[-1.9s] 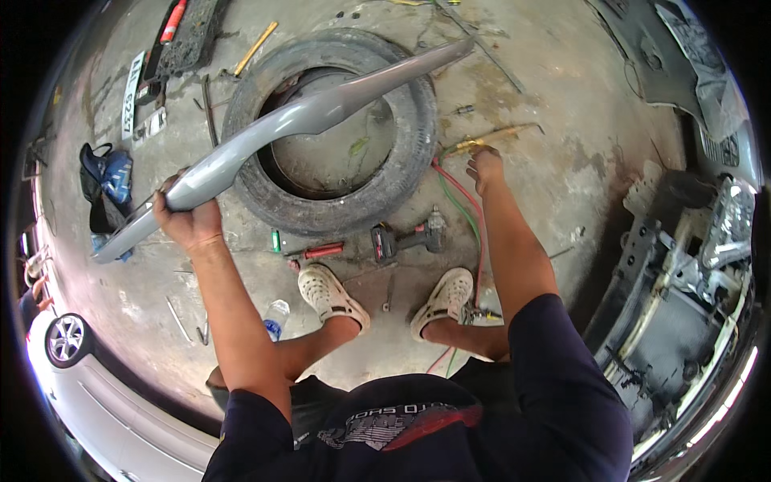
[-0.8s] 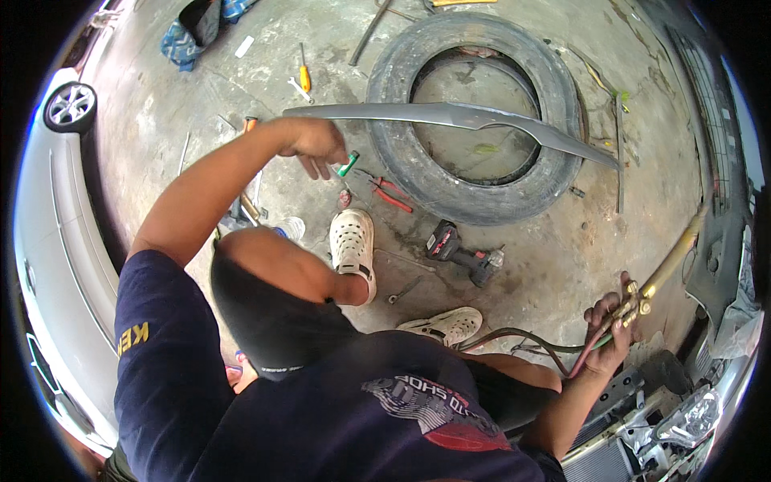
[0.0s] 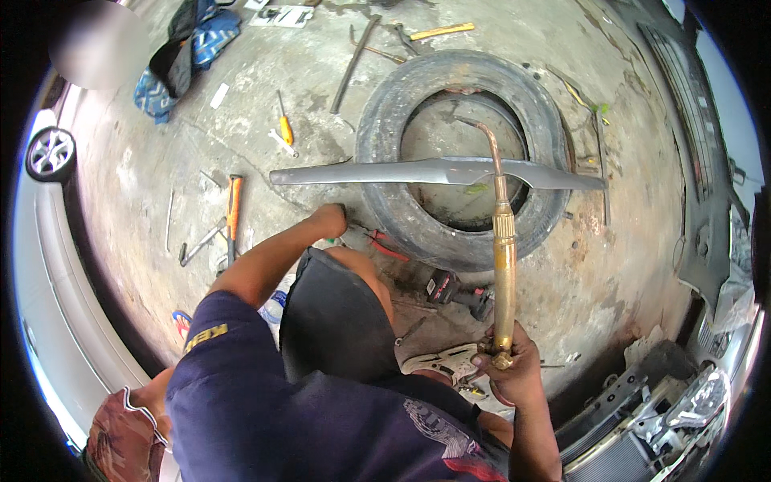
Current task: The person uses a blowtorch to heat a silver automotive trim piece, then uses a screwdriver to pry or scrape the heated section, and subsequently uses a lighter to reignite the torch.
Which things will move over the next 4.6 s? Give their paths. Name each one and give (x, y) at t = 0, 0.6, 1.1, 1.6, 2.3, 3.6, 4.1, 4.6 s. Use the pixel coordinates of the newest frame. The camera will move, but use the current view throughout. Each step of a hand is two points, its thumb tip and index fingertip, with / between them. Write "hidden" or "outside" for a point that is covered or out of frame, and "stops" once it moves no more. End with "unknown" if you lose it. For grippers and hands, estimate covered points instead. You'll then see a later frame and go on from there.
brass blowtorch with hoses: (505, 259) (484, 249) (491, 266) (505, 263) (564, 272) (569, 252) (560, 273) (560, 260)
green lighter: (331, 239) (411, 118) (463, 145) (479, 145) (349, 64) (339, 87) (466, 176) (485, 185)
yellow-handled screwdriver: (286, 127) (286, 127) (286, 127) (286, 127) hidden (383, 81) (514, 177) (536, 182)
left hand: (337, 226)/(340, 219) (434, 93)/(449, 109) (472, 106)/(495, 152) (486, 109)/(509, 148) (379, 74)/(369, 82) (377, 106)/(376, 88) (498, 213)/(497, 187) (514, 220)/(520, 192)
right hand: (471, 359)/(488, 337) (462, 335)/(474, 318) (469, 344)/(482, 326) (472, 342)/(486, 326) (507, 339)/(517, 327) (531, 326)/(535, 322) (510, 351)/(522, 350) (505, 352)/(519, 349)

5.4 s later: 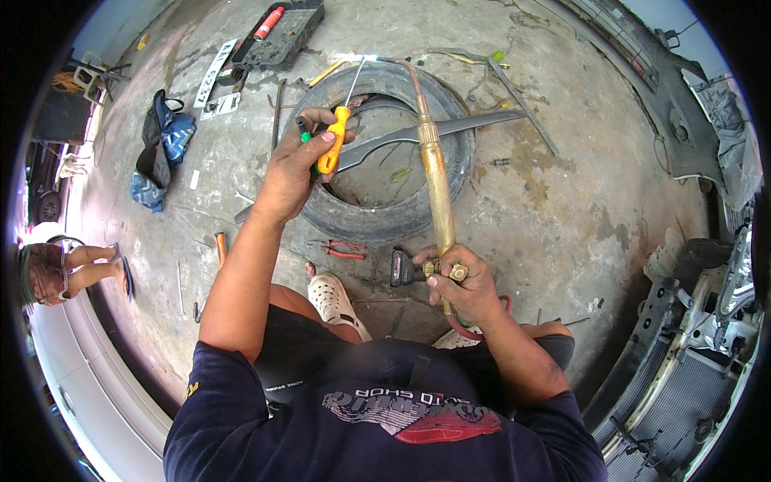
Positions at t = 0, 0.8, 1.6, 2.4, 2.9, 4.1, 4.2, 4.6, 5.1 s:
brass blowtorch with hoses: (434, 169) (435, 173) (434, 175) (434, 175) (434, 175) (460, 166) (497, 161) (528, 210) (494, 218)
green lighter: (305, 134) (312, 139) (308, 143) (311, 142) (310, 144) (308, 142) (306, 145) (352, 181) (393, 231)
yellow-handled screwdriver: (339, 124) (343, 128) (341, 131) (342, 131) (341, 131) (341, 129) (339, 129) (384, 158) (420, 202)
left hand: (332, 133)/(333, 118) (336, 137)/(334, 121) (334, 139)/(333, 121) (336, 138)/(335, 122) (333, 138)/(334, 124) (333, 138)/(334, 122) (334, 141)/(333, 123) (383, 181)/(380, 162) (423, 240)/(413, 215)
right hand: (429, 280)/(443, 272) (430, 283)/(443, 276) (428, 287)/(441, 280) (430, 285)/(443, 278) (429, 287)/(444, 280) (440, 263)/(453, 260) (459, 239)/(468, 237) (503, 238)/(508, 233) (454, 239)/(458, 232)

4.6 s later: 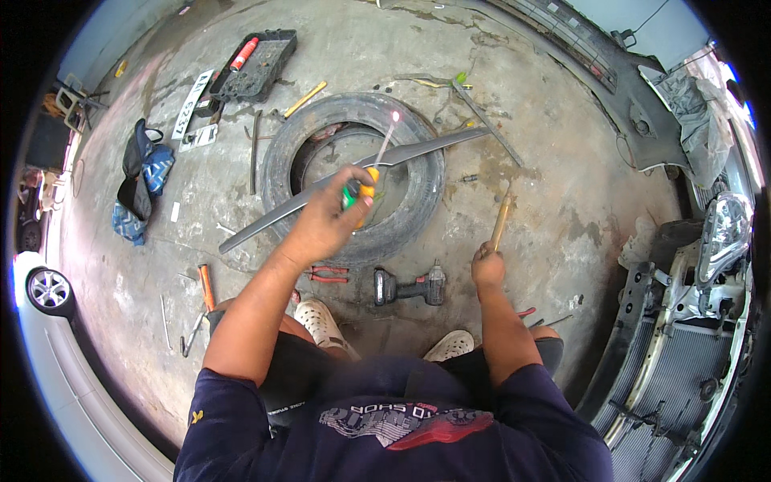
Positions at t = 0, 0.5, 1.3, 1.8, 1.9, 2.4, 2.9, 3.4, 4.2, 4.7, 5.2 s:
silver automotive trim piece: (371, 163) (371, 163) (342, 179) (340, 187) (328, 212) (339, 282) (379, 275) (392, 274) (391, 263) (383, 220) (388, 111)
brass blowtorch with hoses: (501, 221) (470, 231) (476, 239) stops
green lighter: (349, 196) (383, 243) (289, 250) (289, 250) (289, 250) hidden hidden hidden hidden hidden hidden
yellow-handled screwdriver: (371, 178) (405, 219) (445, 236) (443, 241) (440, 237) (390, 252) (432, 232) (438, 240) (435, 232) (452, 201) (443, 204)
left hand: (369, 200)/(365, 183) (407, 253)/(396, 231) (309, 226)/(300, 198) (298, 222)/(296, 211) (292, 239)/(291, 226) (321, 339)/(314, 288) (362, 308)/(363, 269) (371, 275)/(380, 274) (379, 266)/(402, 256) (415, 208)/(417, 208) (430, 88)/(428, 71)
right hand: (480, 250)/(484, 244) (434, 255)/(437, 248) (443, 231)/(436, 233) (437, 244)/(434, 241) (427, 245)/(428, 237) (370, 274)/(374, 240) (403, 248)/(419, 224) (411, 253)/(424, 234) (405, 253)/(422, 226) (421, 214)/(435, 197) (405, 219)/(428, 197)

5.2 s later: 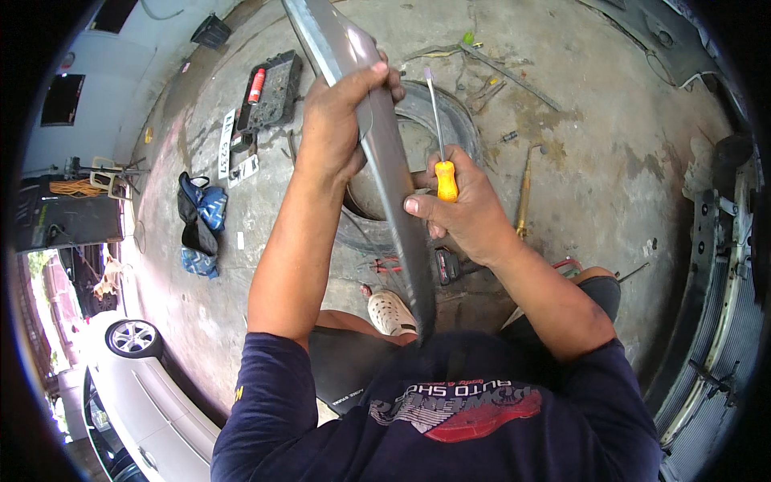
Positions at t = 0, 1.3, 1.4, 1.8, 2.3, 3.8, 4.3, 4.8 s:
silver automotive trim piece: (371, 102) (367, 191) (368, 194) (367, 192) (362, 196) (371, 197) stops
yellow-handled screwdriver: (446, 175) (510, 257) (517, 253) (551, 265) (528, 291) (482, 300) (483, 297) (490, 290)
left hand: (382, 69)/(381, 53) (371, 170)/(356, 153) (370, 171)/(356, 153) (363, 168)/(352, 153) (357, 172)/(345, 157) (360, 168)/(348, 158) stops
right hand: (409, 201)/(431, 172) (487, 277)/(499, 249) (501, 272)/(505, 242) (553, 282)/(553, 249) (534, 324)/(561, 316) (494, 353)/(509, 347) (497, 348)/(511, 344) (508, 346)/(526, 333)

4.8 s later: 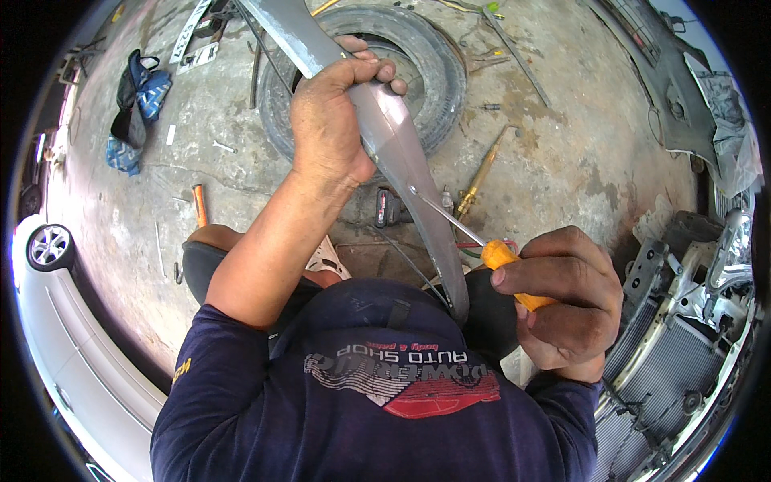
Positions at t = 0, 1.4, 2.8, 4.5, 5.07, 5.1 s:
yellow-handled screwdriver: (500, 258) (533, 235) (521, 243) (516, 237) (522, 239) (521, 239)
right hand: (503, 325)/(535, 318) (543, 268)/(594, 242) (529, 278)/(579, 254) (523, 270)/(570, 250) (534, 269)/(580, 250) (533, 268)/(579, 249)

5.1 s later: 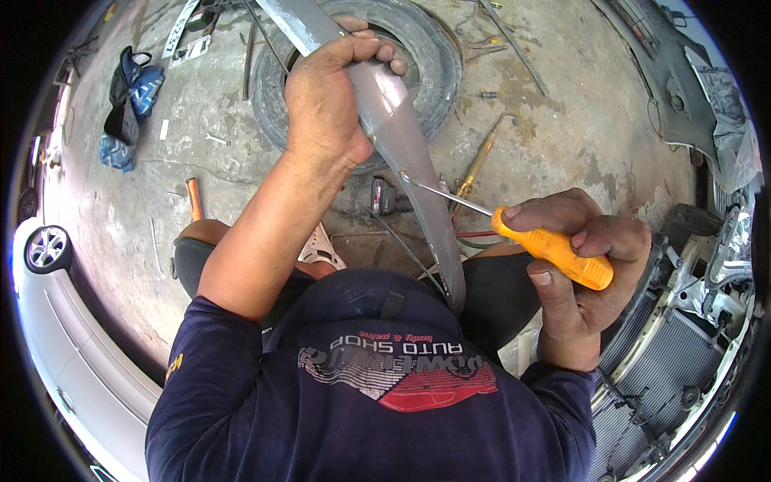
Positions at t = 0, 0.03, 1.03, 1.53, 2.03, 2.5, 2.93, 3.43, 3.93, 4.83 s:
yellow-handled screwdriver: (520, 230) (520, 230) (515, 222) (535, 228) (526, 229) (523, 226) (525, 227) (525, 230) (528, 226) (535, 219)
right hand: (533, 262)/(582, 242) (532, 261)/(580, 241) (520, 251)/(567, 235) (546, 260)/(598, 241) (539, 259)/(585, 236) (535, 255)/(583, 237) (538, 259)/(586, 236) (537, 261)/(586, 238) unknown

